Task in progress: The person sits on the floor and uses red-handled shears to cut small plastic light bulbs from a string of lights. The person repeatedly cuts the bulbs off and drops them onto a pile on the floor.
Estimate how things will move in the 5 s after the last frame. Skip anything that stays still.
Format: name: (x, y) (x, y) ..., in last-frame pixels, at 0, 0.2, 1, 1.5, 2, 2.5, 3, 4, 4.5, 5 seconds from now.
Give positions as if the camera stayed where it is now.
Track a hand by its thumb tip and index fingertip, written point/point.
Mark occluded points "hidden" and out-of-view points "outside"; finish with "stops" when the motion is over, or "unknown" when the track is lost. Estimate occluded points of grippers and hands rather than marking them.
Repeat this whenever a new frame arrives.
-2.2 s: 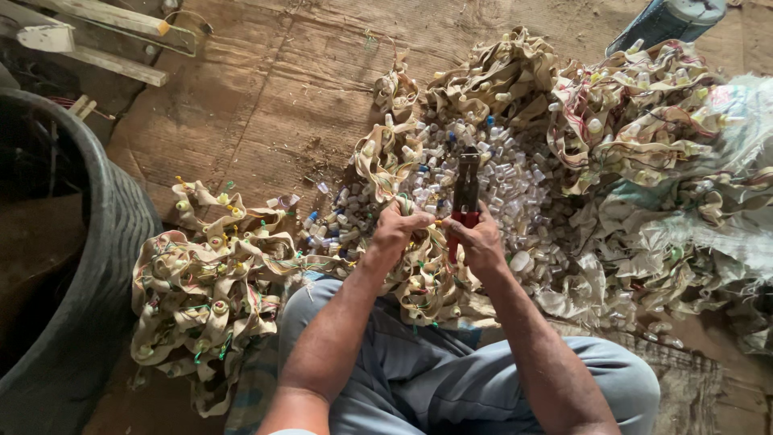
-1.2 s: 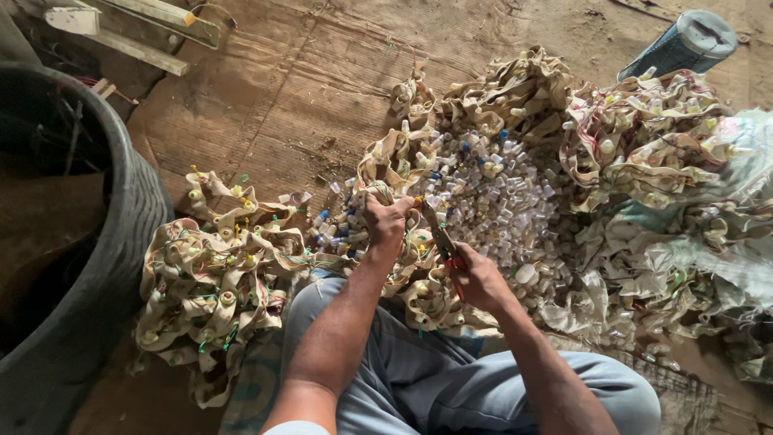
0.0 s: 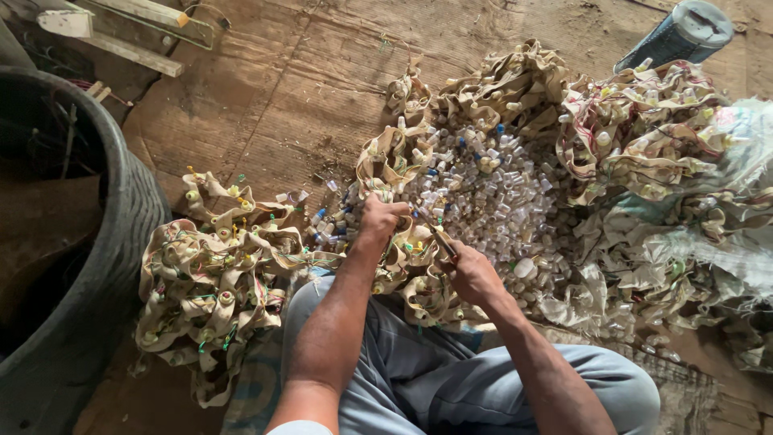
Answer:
red-handled shears: (446, 245) (453, 233) (468, 222) (457, 235) (507, 195) (506, 206) (490, 288) (475, 272) stops
beige light string with small bulbs: (386, 201) (388, 197) (434, 231) (442, 252) (455, 240) (448, 243) (429, 225) (393, 246) (396, 192) (469, 207)
left hand: (399, 208)/(392, 204) (405, 205)/(391, 198) (435, 254)/(448, 246) (440, 282)/(456, 276) (450, 257)/(434, 216) (434, 228)/(451, 230) (434, 222)/(444, 214) (515, 54)/(530, 15) (392, 192)/(398, 178) (351, 251)/(344, 196)
right hand: (452, 265)/(438, 243) (453, 259)/(444, 255) (450, 231)/(445, 236) (450, 242)/(431, 237) (489, 220)/(505, 201) (490, 226)/(500, 215) (484, 251)/(492, 232) (367, 260)/(378, 236) (357, 290)/(353, 282) (492, 222)/(486, 217)

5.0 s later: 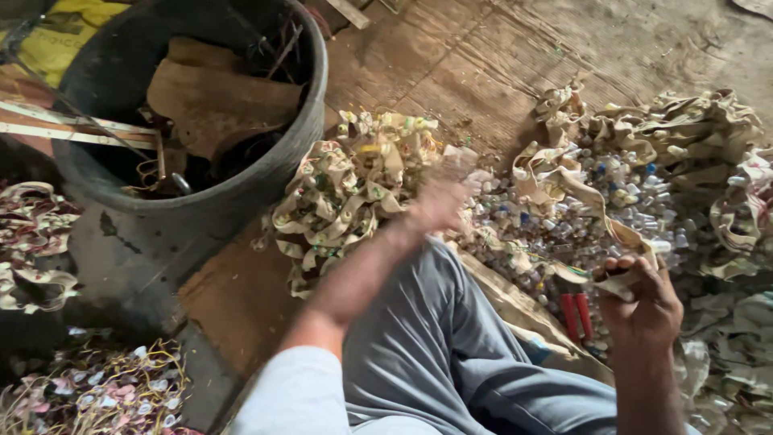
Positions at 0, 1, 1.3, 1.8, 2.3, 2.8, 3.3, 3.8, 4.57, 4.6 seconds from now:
beige light string with small bulbs: (622, 239) (599, 252) (622, 258) (611, 268) (604, 246) (564, 234) (572, 237) (577, 240) (563, 256) (566, 256)
left hand: (469, 236)/(484, 183) (334, 206)/(346, 176) (364, 226)/(360, 179) (361, 219)/(350, 180) (531, 267)/(529, 270) (559, 246)/(562, 254) (568, 245)/(563, 254) (568, 242)/(565, 249) (567, 256)/(573, 272) (565, 254)/(573, 269)
right hand: (644, 264)/(639, 257) (618, 267)/(618, 267) (634, 285)/(641, 260) (604, 292)/(639, 245) (603, 280)/(632, 228) (576, 253)/(570, 254) (585, 256)/(578, 255) (587, 267)/(587, 258) (584, 256)/(577, 259) (580, 257)/(576, 260)

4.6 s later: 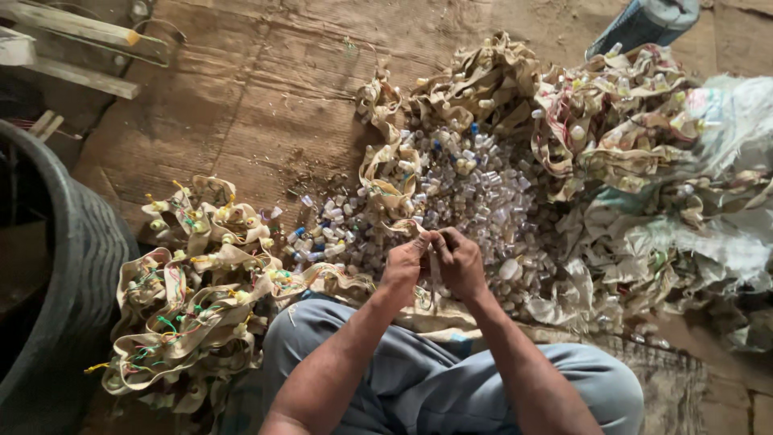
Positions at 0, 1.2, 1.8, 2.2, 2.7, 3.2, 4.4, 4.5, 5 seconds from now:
beige light string with small bulbs: (425, 238) (428, 244) (428, 233) (420, 229) (423, 227) (422, 223) (442, 224) (439, 222) (433, 223)
left hand: (424, 237)/(436, 246) (426, 235)/(433, 247) (430, 238)/(439, 240) (424, 236)/(429, 242) (423, 229)/(426, 234) (424, 229)/(429, 241) (440, 243)/(447, 247) (438, 236)/(447, 244) (433, 232)/(443, 235)
right hand: (436, 235)/(435, 237) (465, 231)/(473, 207) (439, 235)/(444, 221) (435, 238)/(434, 236) (439, 239)/(438, 232) (436, 243)/(436, 233) (454, 233)/(457, 210) (445, 247)/(443, 223) (446, 232)/(444, 242)

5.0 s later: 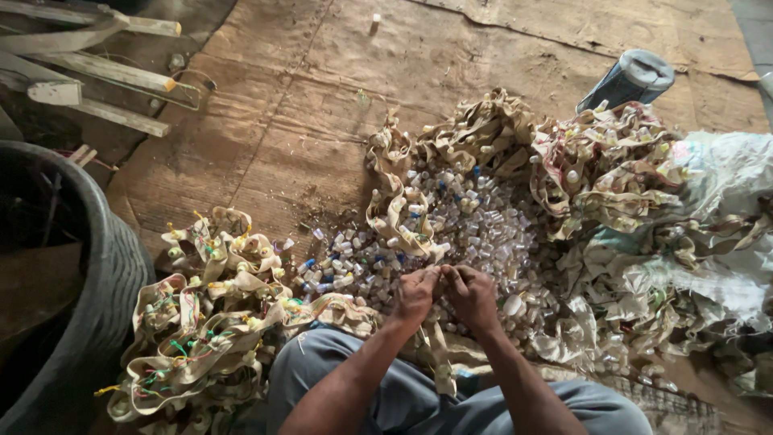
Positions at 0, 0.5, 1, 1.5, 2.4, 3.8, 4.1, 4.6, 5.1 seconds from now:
beige light string with small bulbs: (434, 259) (432, 263) (432, 262) (432, 265) (425, 268) (459, 256) (420, 260) stops
left hand: (434, 267)/(444, 270) (429, 266)/(438, 269) (428, 265)/(435, 265) (429, 266)/(434, 266) (426, 269)/(429, 271) (451, 295)/(458, 285) (428, 259)/(439, 263) (423, 267)/(426, 272) (426, 266)/(429, 272)
right hand: (447, 267)/(445, 277) (443, 278)/(441, 270) (442, 274)/(439, 266) (480, 264)/(486, 241) (439, 276)/(437, 269) (468, 261)/(471, 245) (431, 286)/(430, 257) (440, 271)/(434, 268) (443, 273)/(444, 265)

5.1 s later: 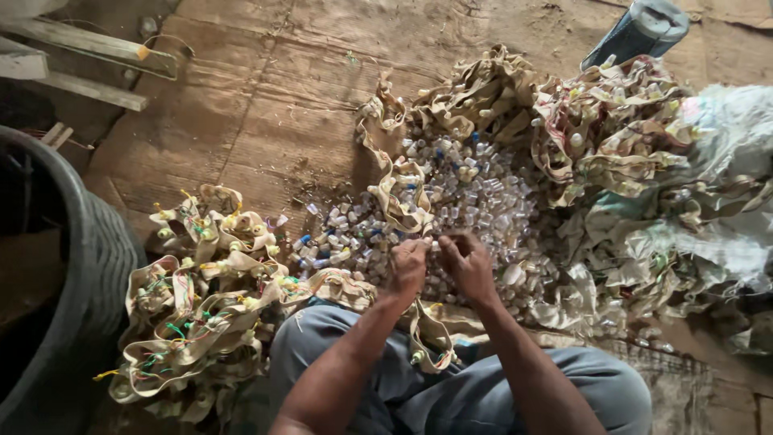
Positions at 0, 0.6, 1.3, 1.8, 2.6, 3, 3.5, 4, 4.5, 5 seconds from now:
beige light string with small bulbs: (423, 236) (426, 237) (441, 247) (433, 243) (431, 240) (429, 240) (446, 257) (429, 244) stops
left hand: (425, 242)/(429, 248) (427, 244)/(428, 249) (441, 261)/(448, 277) (436, 242)/(439, 257) (429, 241)/(432, 250) (427, 239)/(430, 252) (457, 284)/(447, 285) (426, 241)/(429, 241) stops
right hand: (443, 249)/(444, 241) (443, 246)/(439, 245) (456, 234)/(438, 239) (448, 244)/(438, 234) (446, 240)/(442, 250) (454, 254)/(448, 243) (450, 239)/(444, 240) (446, 254)/(438, 246) (445, 248)/(442, 243) (463, 239)/(470, 219)

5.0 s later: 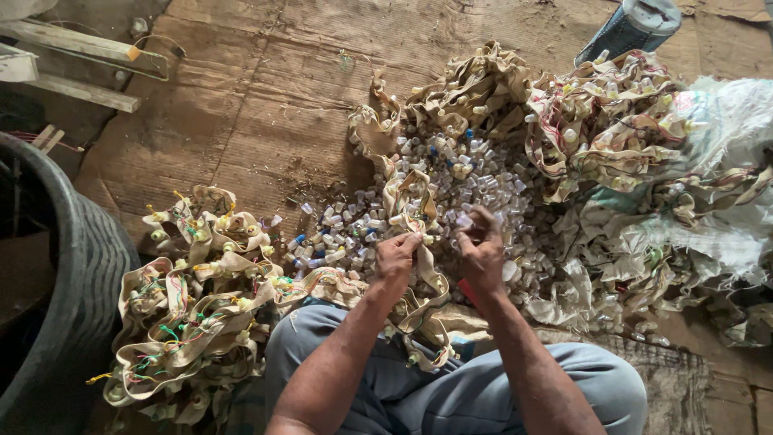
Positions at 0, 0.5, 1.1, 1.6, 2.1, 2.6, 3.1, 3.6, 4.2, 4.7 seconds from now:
beige light string with small bulbs: (422, 239) (443, 239) (431, 235) (427, 235) (424, 237) (462, 240) (437, 239) (428, 231) stops
left hand: (418, 234)/(425, 236) (445, 257)/(449, 256) (430, 244)/(432, 245) (424, 244)/(427, 250) (421, 239)/(425, 249) (444, 274)/(447, 274) (436, 247)/(441, 249) (424, 235)/(422, 240) stops
right hand: (459, 233)/(465, 213) (456, 235)/(444, 233) (440, 236)/(435, 237) (435, 244)/(439, 233) (449, 249)/(449, 238) (473, 232)/(455, 226) (445, 233)/(449, 237) (440, 236)/(435, 239) (438, 241)/(432, 243) (435, 240)/(433, 232)

